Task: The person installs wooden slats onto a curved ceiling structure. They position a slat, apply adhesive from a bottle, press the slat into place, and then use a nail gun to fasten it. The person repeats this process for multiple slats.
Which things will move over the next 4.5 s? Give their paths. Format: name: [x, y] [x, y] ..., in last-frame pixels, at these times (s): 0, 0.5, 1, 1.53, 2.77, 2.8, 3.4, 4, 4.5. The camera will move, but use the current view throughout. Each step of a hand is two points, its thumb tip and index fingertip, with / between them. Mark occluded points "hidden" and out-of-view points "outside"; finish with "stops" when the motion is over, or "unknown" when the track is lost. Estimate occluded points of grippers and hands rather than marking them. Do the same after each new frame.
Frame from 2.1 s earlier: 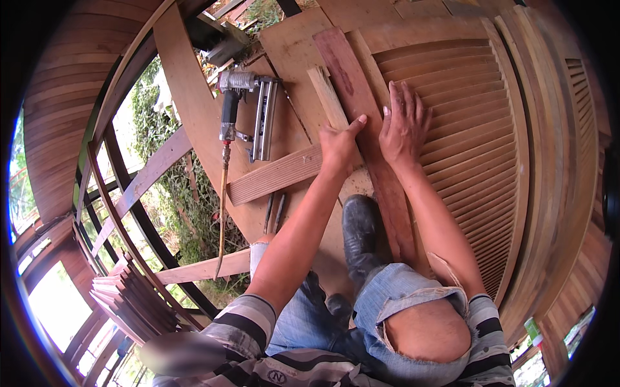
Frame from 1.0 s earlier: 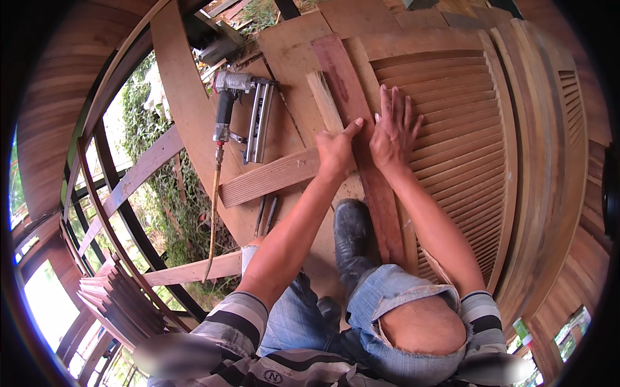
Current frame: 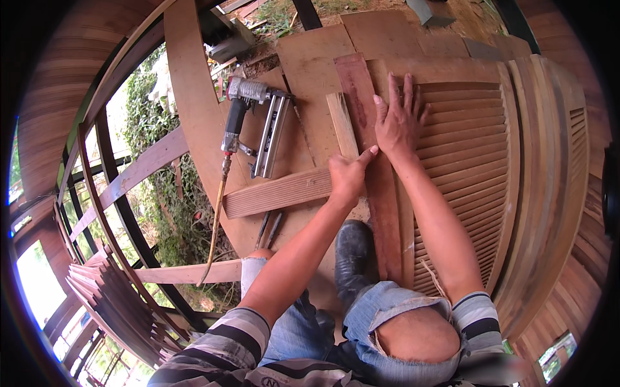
short pale wooden block: [345, 138] [344, 135] [345, 137] [343, 136] [343, 135] [343, 136] [342, 136] [343, 135] [364, 130]
left hand: [374, 152]/[365, 160] [374, 145]/[362, 158] [375, 146]/[365, 152] [373, 144]/[359, 163] [375, 145]/[368, 144] [374, 146]/[366, 143] [373, 147]/[359, 141] stops
right hand: [376, 98]/[394, 75] [376, 97]/[388, 72] [378, 100]/[386, 76] [375, 97]/[389, 73] [377, 97]/[393, 74] [377, 97]/[393, 73] [375, 96]/[393, 72] [375, 95]/[393, 74] [262, 131]/[268, 107]

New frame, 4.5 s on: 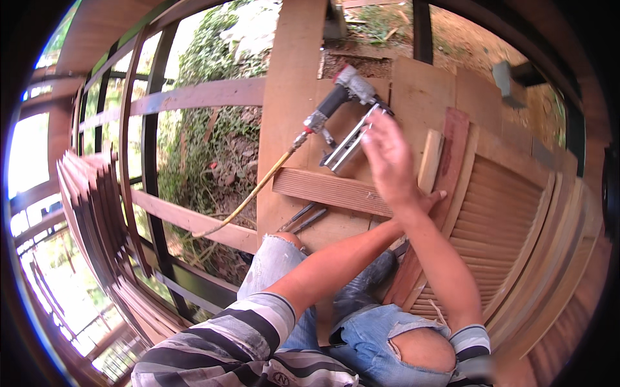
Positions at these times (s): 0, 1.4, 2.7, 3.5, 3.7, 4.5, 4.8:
pneumatic nail gun with yellow hose: [346, 108] [573, 109] [500, 190] [495, 184] [497, 183] [496, 184] [509, 201]
left hand: [439, 191]/[417, 180] [438, 191]/[421, 183] [442, 189]/[431, 180] stops

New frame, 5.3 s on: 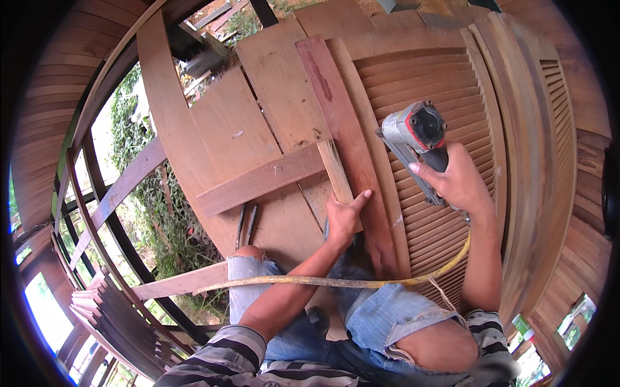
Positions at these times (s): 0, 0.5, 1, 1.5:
pneumatic nail gun with yellow hose: [418, 145] [414, 169] stops
right hand: [417, 164]/[424, 155] [413, 190]/[417, 174] [409, 186]/[416, 177] [410, 186]/[416, 178]

